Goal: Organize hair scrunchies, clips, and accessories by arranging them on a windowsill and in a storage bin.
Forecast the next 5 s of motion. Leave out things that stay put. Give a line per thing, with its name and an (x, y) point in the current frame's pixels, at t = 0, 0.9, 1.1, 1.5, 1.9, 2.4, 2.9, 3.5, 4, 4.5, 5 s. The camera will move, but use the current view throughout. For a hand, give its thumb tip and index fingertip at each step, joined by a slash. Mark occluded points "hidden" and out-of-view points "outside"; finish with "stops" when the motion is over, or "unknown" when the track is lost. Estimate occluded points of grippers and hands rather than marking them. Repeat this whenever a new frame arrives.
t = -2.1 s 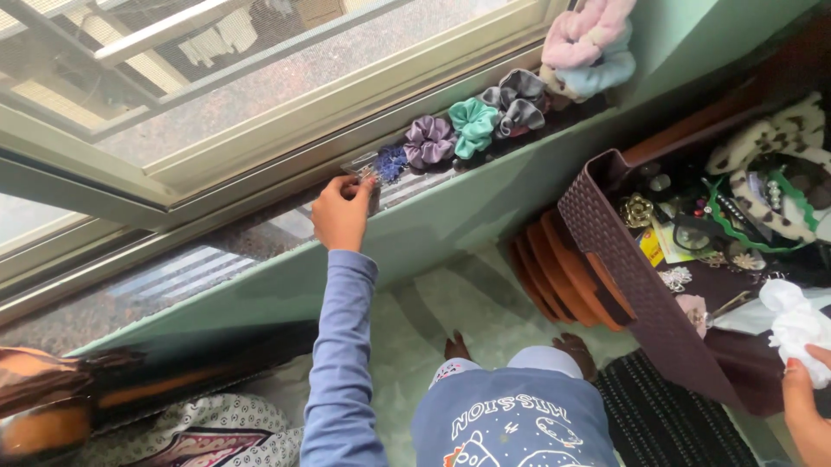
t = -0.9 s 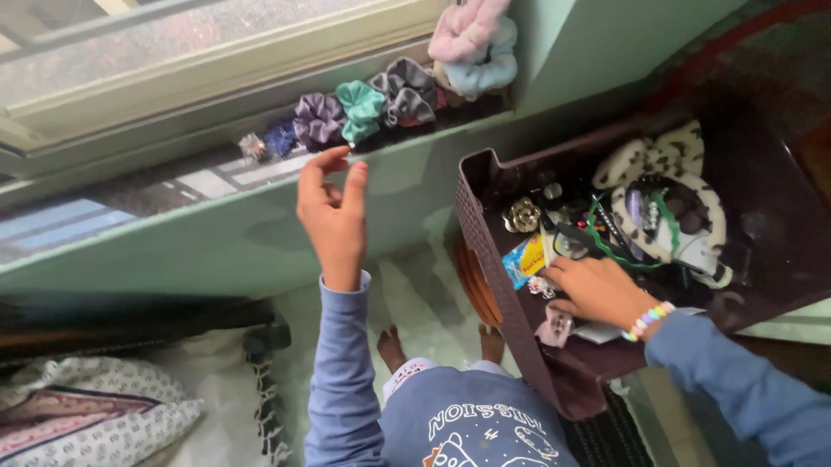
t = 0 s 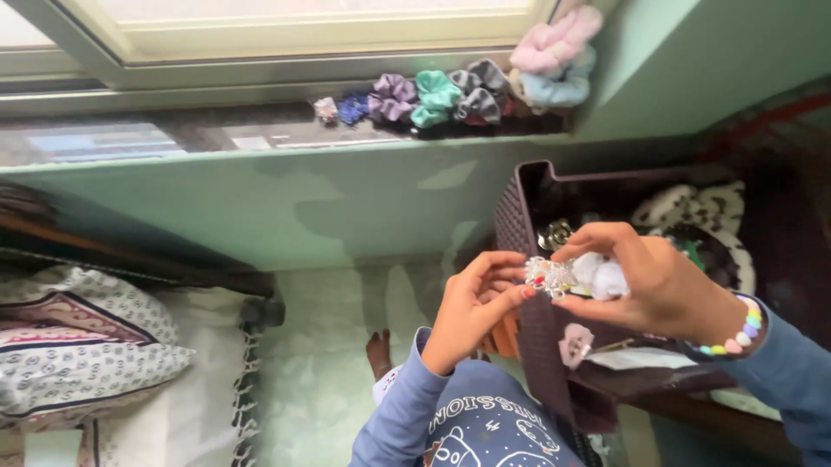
crumpled white tissue: (599, 276) (431, 212) (438, 211) (451, 221) (470, 227) (496, 239) hidden hidden (657, 271) (439, 228) (362, 227)
silver clip with red stone: (547, 276) (290, 128) (302, 123) (293, 124) (344, 137) (349, 126) (341, 125) stops
pink bow clip: (575, 344) (575, 344) (575, 344) (575, 344) (575, 344) (575, 344) (575, 344) (552, 349) (561, 258) (399, 223) (323, 212)
left hand: (525, 291)/(516, 259) (302, 138)/(292, 139) (298, 126)/(285, 125) (292, 128)/(284, 131) (334, 153)/(334, 153) (362, 131)/(362, 136) (399, 156)/(395, 173) (467, 219)/(448, 228) (496, 283)/(485, 249) (389, 254)/(398, 228) (319, 229)/(295, 200)
right hand: (563, 306)/(575, 237) (408, 230)/(416, 174) (413, 227)/(420, 174) (424, 234)/(434, 190) (443, 241)/(452, 201) (467, 249)/(478, 207) (594, 285)/(572, 271) (567, 349)/(566, 342) (601, 273)/(584, 267) (404, 245)/(397, 233) (336, 229)/(330, 217)

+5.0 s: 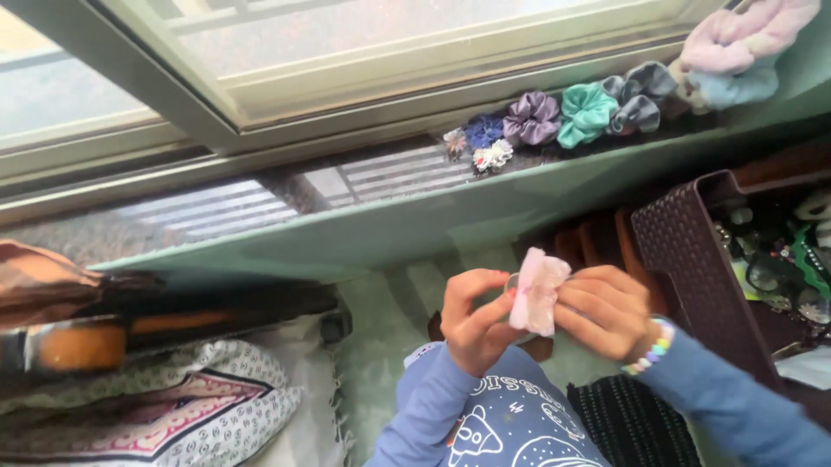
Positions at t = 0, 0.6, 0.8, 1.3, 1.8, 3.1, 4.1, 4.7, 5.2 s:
crumpled white tissue: (613, 318) (487, 299) (477, 290) (459, 292) (504, 311) (817, 403) hidden outside (719, 409)
pink bow clip: (538, 292) (468, 236) (447, 233) (425, 233) (413, 162) (422, 158) stops
small lavender clip: (741, 215) (741, 215) (741, 215) (741, 215) (741, 215) hidden (769, 229) (825, 362) (677, 327)
left hand: (534, 311)/(514, 287) (474, 264)/(474, 256) (455, 260)/(454, 246) (418, 244)/(420, 236) (415, 187)/(421, 170) (453, 201)/(409, 155) (741, 309)/(720, 289) (829, 393)/(824, 353) (658, 341)/(655, 316)
right hand: (553, 309)/(549, 298) (509, 256)/(467, 240) (498, 249)/(461, 241) (441, 283)/(434, 250) (499, 292)/(495, 283) (800, 379)/(809, 381) (765, 240)/(778, 227) (822, 358)/(777, 343) (695, 393)/(666, 358)

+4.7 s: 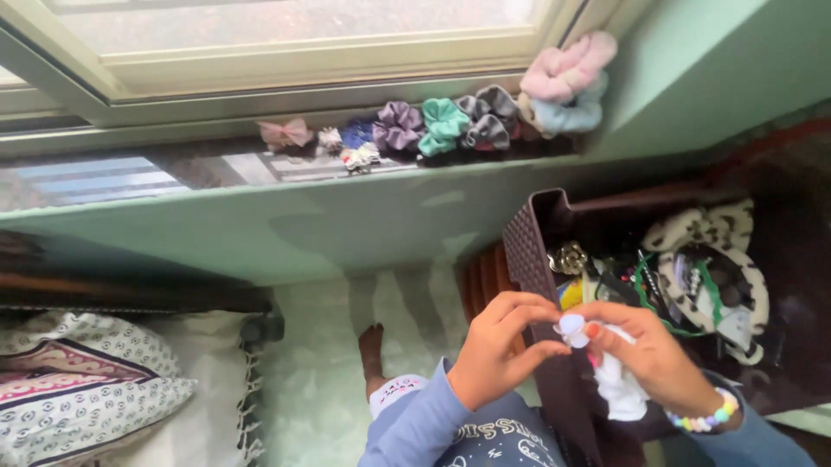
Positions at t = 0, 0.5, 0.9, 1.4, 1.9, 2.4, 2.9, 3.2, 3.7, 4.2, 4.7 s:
crumpled white tissue: (619, 377) (511, 383) (459, 372) (501, 381) (531, 397) (681, 367) (658, 324) (644, 296) (446, 279) (503, 321) (554, 359)
small lavender clip: (573, 330) (435, 284) (285, 162) (305, 152) (306, 150) (300, 161) stops
gold rose clip: (567, 258) (567, 258) (567, 258) (567, 258) (567, 258) (567, 258) (555, 265) (583, 284) (371, 295) (218, 176) (236, 159)
left hand: (561, 354)/(554, 315) (434, 305)/(429, 280) (302, 181)/(283, 176) (317, 171)/(296, 167) (309, 163)/(293, 150) (325, 180)/(275, 163) (384, 252)/(351, 234) (454, 297)/(442, 281) (371, 317)/(368, 288) (226, 175)/(214, 184) (251, 171)/(223, 168)
right hand: (589, 332)/(566, 321) (492, 366)/(482, 337) (444, 355)/(440, 336) (479, 372)/(479, 349) (508, 385)/(509, 363) (646, 351)/(647, 336) (559, 276)/(574, 271) (607, 291)/(599, 288) (400, 308)/(384, 300) (356, 324)/(336, 303) (524, 336)/(533, 312)

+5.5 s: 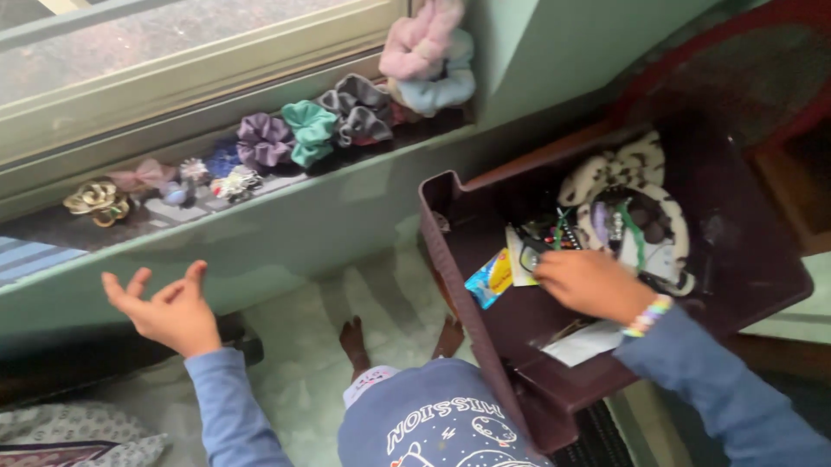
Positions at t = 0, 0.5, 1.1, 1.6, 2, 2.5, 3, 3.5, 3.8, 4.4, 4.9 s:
crumpled white tissue: hidden hidden hidden hidden hidden hidden hidden (152, 233) (253, 229) (434, 221) (586, 214)
silver clip with pink gems: (440, 222) (440, 222) (461, 238) (478, 238) (353, 231) (171, 222) (158, 216) (149, 207) (154, 203) (167, 201) (167, 201)
left hand: (202, 269)/(111, 274) (250, 318)/(183, 323) (324, 326)/(318, 305) (328, 318)/(327, 300) (184, 300)/(173, 282) (117, 290)/(66, 267) (115, 286)/(57, 267) (115, 285)/(52, 264) (115, 283)/(48, 264) (101, 272)/(9, 218) (422, 282)/(425, 230)
right hand: (550, 282)/(543, 274) (519, 262)/(516, 257) (479, 246)/(472, 238) (492, 246)/(483, 223) unknown

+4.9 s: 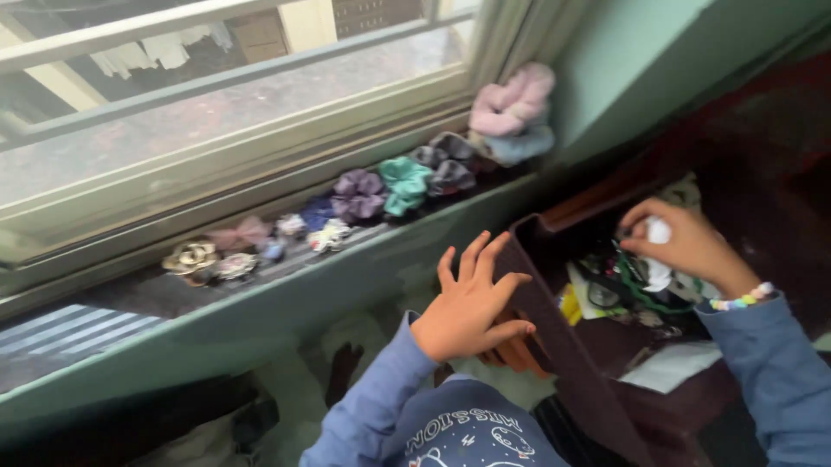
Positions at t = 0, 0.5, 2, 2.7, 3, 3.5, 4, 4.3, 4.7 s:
crumpled white tissue: (657, 253) hidden hidden hidden hidden hidden hidden hidden (348, 306)
long gold clip with flower: hidden hidden (346, 280) (293, 266) (296, 267) (298, 259) (302, 255) (299, 264) (209, 311)
left hand: (530, 334)/(522, 281) (587, 312)/(576, 273) (338, 286)/(331, 286) (285, 271)/(268, 271) (285, 272)/(270, 276) (280, 258)/(266, 263) (286, 272)/(261, 271) (294, 284)/(279, 277) (202, 323)/(195, 315)
right hand: (625, 246)/(627, 228) (627, 299)/(619, 280) (359, 278)/(348, 267) (317, 264)/(300, 249) (329, 272)/(309, 253) (320, 283)/(301, 263) (316, 286)/(313, 274) (322, 282)/(329, 278) (323, 292)/(329, 291)

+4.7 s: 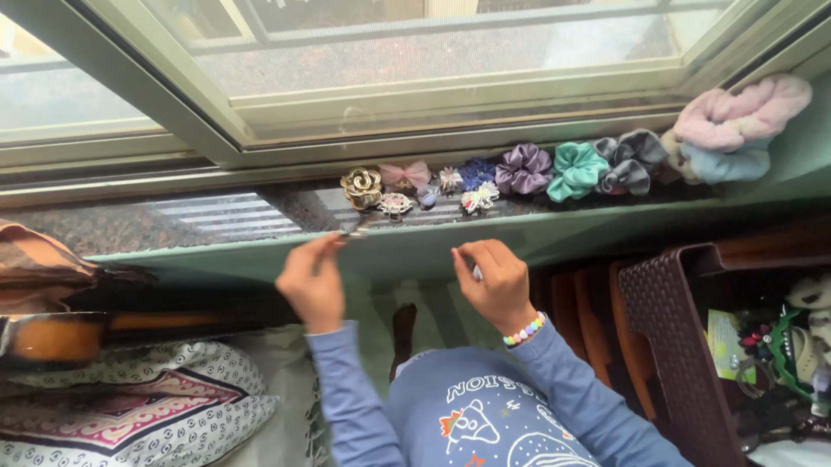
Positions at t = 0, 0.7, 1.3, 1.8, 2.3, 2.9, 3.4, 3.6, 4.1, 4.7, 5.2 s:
crumpled white tissue: (476, 272) (470, 275) (546, 320) outside outside outside outside outside outside (547, 387) (370, 331)
long gold clip with flower: (353, 232) (318, 186) (342, 189) stops
black-framed glasses: hidden hidden hidden (826, 436) (826, 436) (750, 360) (830, 349) outside (800, 440) (446, 328) (330, 296)
left hand: (337, 240)/(334, 231) (297, 182)/(288, 182) (290, 189)/(275, 183) (301, 288)/(279, 280) (284, 426)/(264, 424) (321, 423)/(304, 414) (344, 413)/(327, 401) (406, 381)/(392, 366) outside/(753, 405) (419, 337)/(429, 313) (282, 336)/(268, 278)
right hand: (456, 250)/(463, 252) (448, 257)/(453, 255) (523, 295)/(531, 289) outside outside (761, 380)/(743, 347) outside/(822, 331) outside (825, 433)/(806, 425) (513, 325)/(510, 302) (359, 298)/(354, 282)

